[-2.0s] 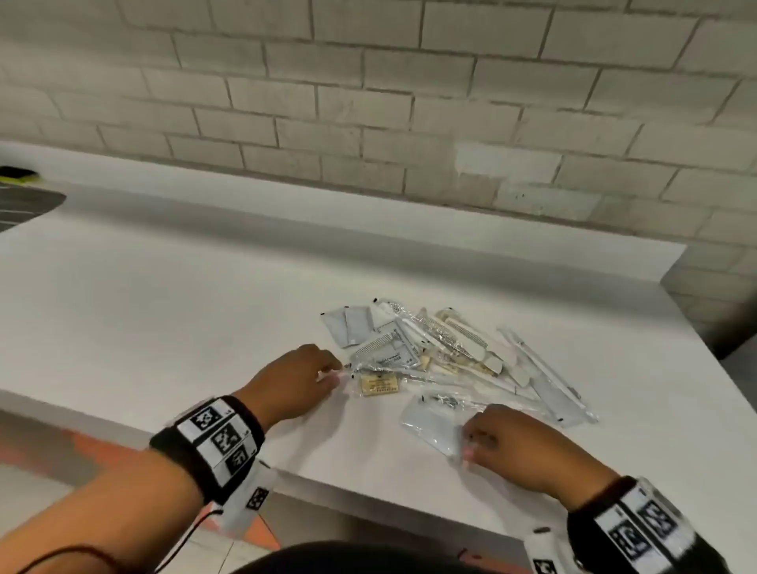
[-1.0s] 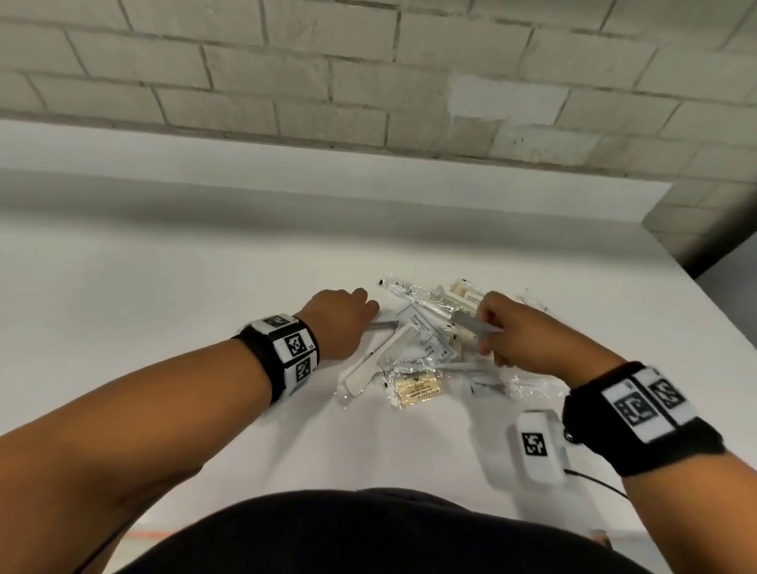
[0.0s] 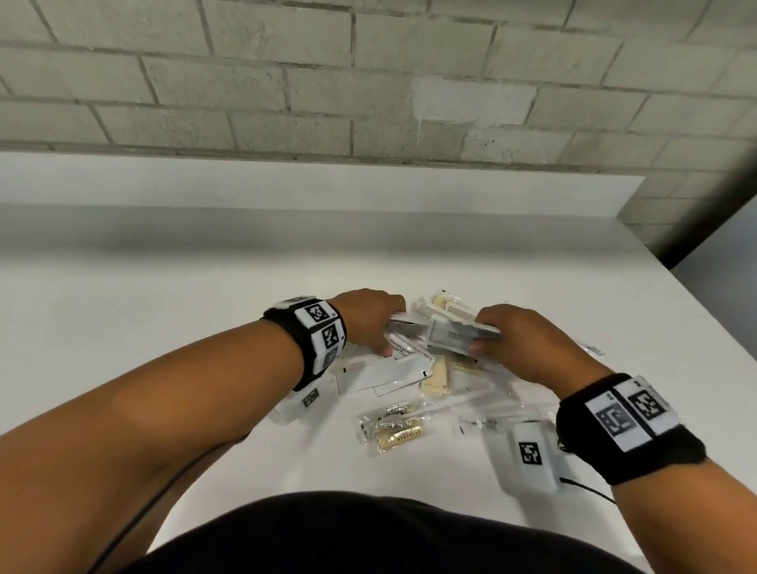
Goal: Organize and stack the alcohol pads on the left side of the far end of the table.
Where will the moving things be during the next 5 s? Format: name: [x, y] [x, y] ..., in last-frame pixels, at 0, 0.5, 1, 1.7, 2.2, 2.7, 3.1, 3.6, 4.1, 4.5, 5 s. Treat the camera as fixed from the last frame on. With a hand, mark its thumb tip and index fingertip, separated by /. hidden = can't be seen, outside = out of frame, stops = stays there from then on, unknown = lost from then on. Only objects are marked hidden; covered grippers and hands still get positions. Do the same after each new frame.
white printed alcohol pad packets: [440, 334] [450, 279] [468, 287] [483, 282] [497, 273] [475, 273] [474, 285] [466, 283] [471, 286] [460, 292] [458, 276]
left hand: [393, 350]/[400, 317] [437, 279]/[444, 268] [479, 291]/[480, 277] [507, 286]/[502, 278] [544, 286]/[532, 261] [503, 282]/[505, 264] [507, 304]/[505, 293] [462, 280]/[461, 273] [457, 312]/[451, 294] [446, 296]/[442, 288] [435, 228]/[459, 255]
right hand: [470, 344]/[479, 345] [466, 297]/[454, 293] [510, 300]/[506, 291] [595, 300]/[602, 289] [533, 268]/[538, 242] [556, 274]/[548, 241] [519, 312]/[507, 293] [516, 283]/[503, 255] [509, 274]/[503, 257] [502, 318]/[496, 293] [469, 277]/[465, 253]

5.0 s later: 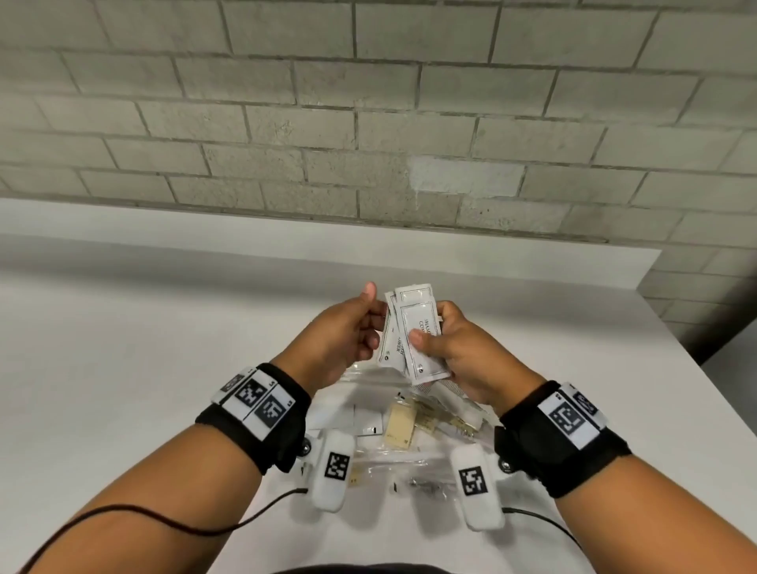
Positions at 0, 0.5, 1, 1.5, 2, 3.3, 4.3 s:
white printed alcohol pad packets: [413, 333] [395, 318] [401, 347] [385, 338] [344, 326] [336, 332] [343, 331]
left hand: [376, 287]/[399, 312] [410, 325]/[412, 309] [422, 335]/[427, 326] [402, 322]/[406, 305] [351, 306]/[347, 285] [329, 330]/[325, 307] [328, 344]/[332, 321]
right hand: [407, 333]/[414, 311] [387, 304]/[420, 286] [389, 407]/[392, 273] [368, 378]/[392, 277] [354, 326]/[347, 330] [343, 330]/[348, 329] [358, 321]/[360, 328]

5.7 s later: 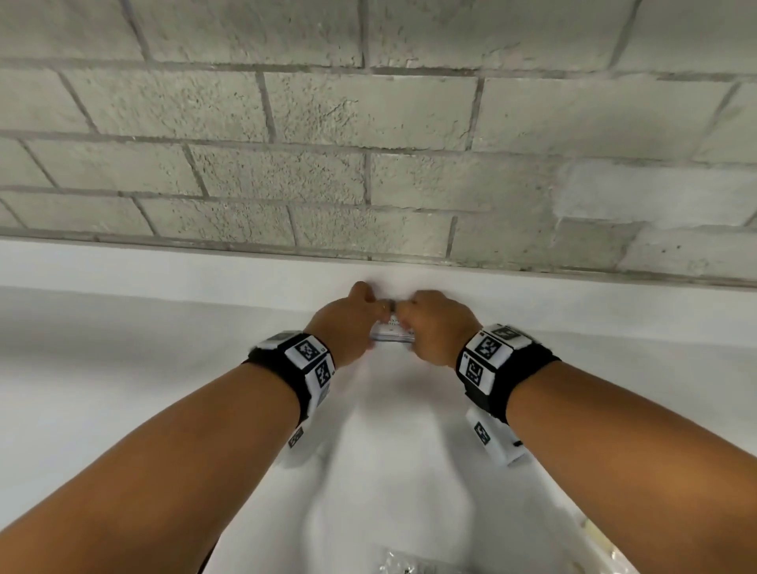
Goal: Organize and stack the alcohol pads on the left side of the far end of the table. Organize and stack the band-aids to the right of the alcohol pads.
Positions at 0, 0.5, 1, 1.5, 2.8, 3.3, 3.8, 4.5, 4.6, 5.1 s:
small white band-aid packets: outside outside outside outside outside outside outside [576, 505] [550, 513] [525, 514]
left hand: [371, 339]/[384, 311] [373, 338]/[377, 314] [392, 420]/[388, 383] outside outside outside outside [618, 532]/[599, 533] [595, 541]/[590, 527] [550, 525]/[558, 521]
right hand: [411, 339]/[400, 318] [415, 339]/[411, 320] [468, 464]/[469, 418] outside outside outside outside [648, 523]/[625, 513] [626, 485]/[600, 458] outside

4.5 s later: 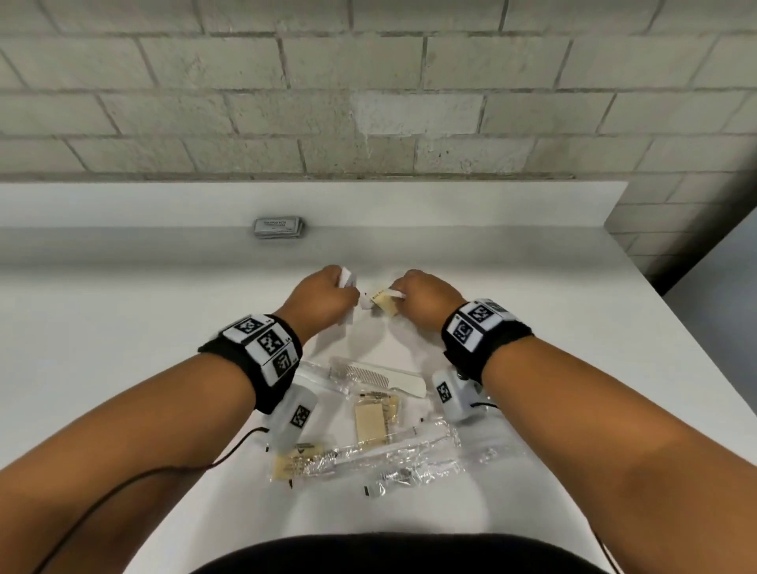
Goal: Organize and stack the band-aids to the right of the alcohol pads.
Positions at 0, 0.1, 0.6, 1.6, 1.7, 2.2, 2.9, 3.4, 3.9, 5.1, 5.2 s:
small white band-aid packets: [348, 288] [340, 299] [320, 295] [350, 297] [348, 300] [333, 288] [335, 288] [343, 293] [323, 309] [317, 290] [310, 303]
left hand: [354, 286]/[348, 291] [345, 294]/[345, 290] [326, 293]/[333, 293] [352, 279]/[370, 283] [364, 297]/[373, 285] [338, 296]/[344, 280] [332, 306]/[334, 294] [337, 310]/[336, 299] [298, 297]/[322, 299] [303, 310]/[328, 306] [316, 310]/[328, 316]
right hand: [399, 302]/[395, 305] [397, 290]/[392, 284] [387, 344]/[391, 336] [359, 252]/[376, 256] [351, 254]/[369, 260] [365, 291]/[364, 281] [364, 263]/[359, 256] [369, 262]/[364, 265] [352, 326]/[356, 311] [327, 295]/[316, 269] [317, 309]/[314, 297]

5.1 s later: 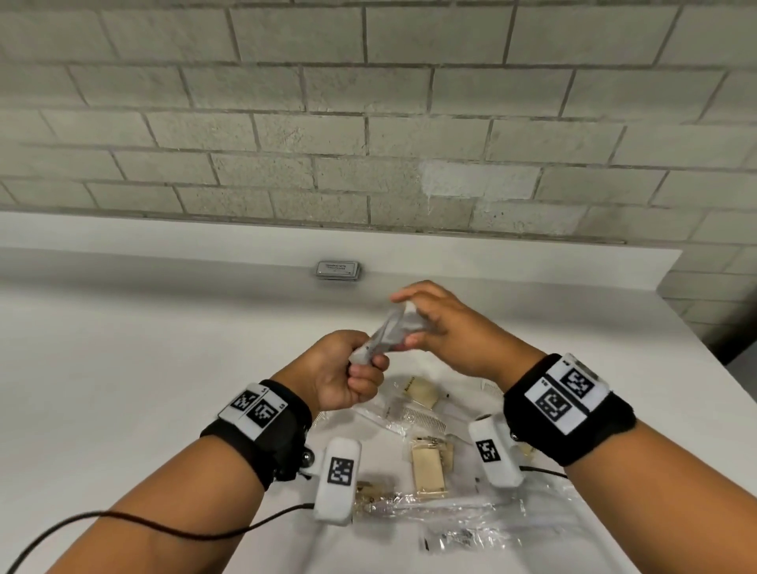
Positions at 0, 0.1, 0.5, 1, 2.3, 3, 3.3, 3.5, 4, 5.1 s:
small white band-aid packets: [390, 331] [385, 343] [422, 330] [424, 312] [384, 313] [409, 347] [412, 350] [410, 347] [408, 336] [398, 273]
left hand: [374, 349]/[398, 347] [388, 350]/[402, 357] [378, 340]/[375, 339] [391, 328]/[393, 326] [398, 303]/[404, 295] [392, 349]/[389, 344] [399, 358]/[405, 333] [398, 355]/[401, 339] [392, 338]/[401, 327] [385, 274]/[392, 263]
right hand: [402, 337]/[392, 312] [391, 350]/[390, 338] [417, 321]/[415, 318] [418, 305]/[420, 298] [390, 336]/[382, 327] [408, 341]/[407, 337] [410, 345]/[410, 341] [412, 342]/[415, 333] [421, 342]/[419, 338] [409, 273]/[408, 271]

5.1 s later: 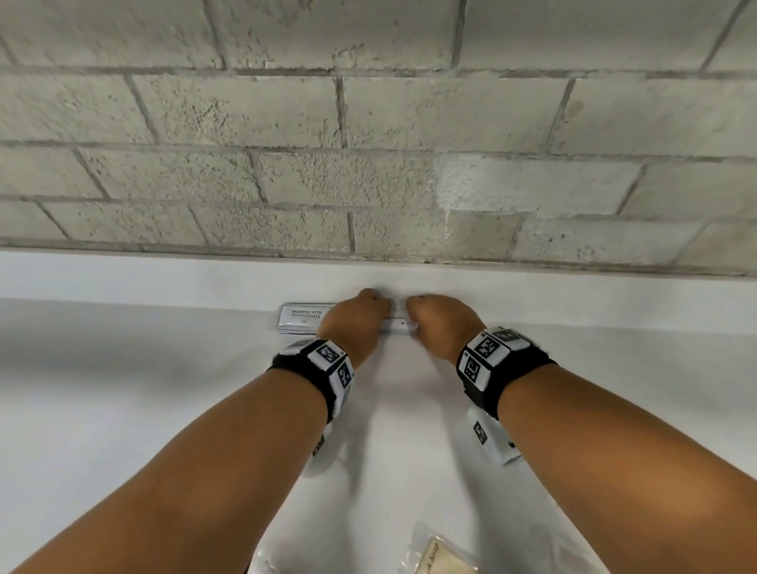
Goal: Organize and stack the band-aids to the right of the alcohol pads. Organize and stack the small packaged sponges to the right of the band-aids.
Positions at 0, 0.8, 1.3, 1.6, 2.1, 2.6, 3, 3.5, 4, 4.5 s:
left hand: [379, 324]/[389, 303] outside/[482, 551] outside outside outside outside outside outside outside outside
right hand: [415, 323]/[414, 318] outside/[555, 561] outside outside outside outside outside outside outside outside

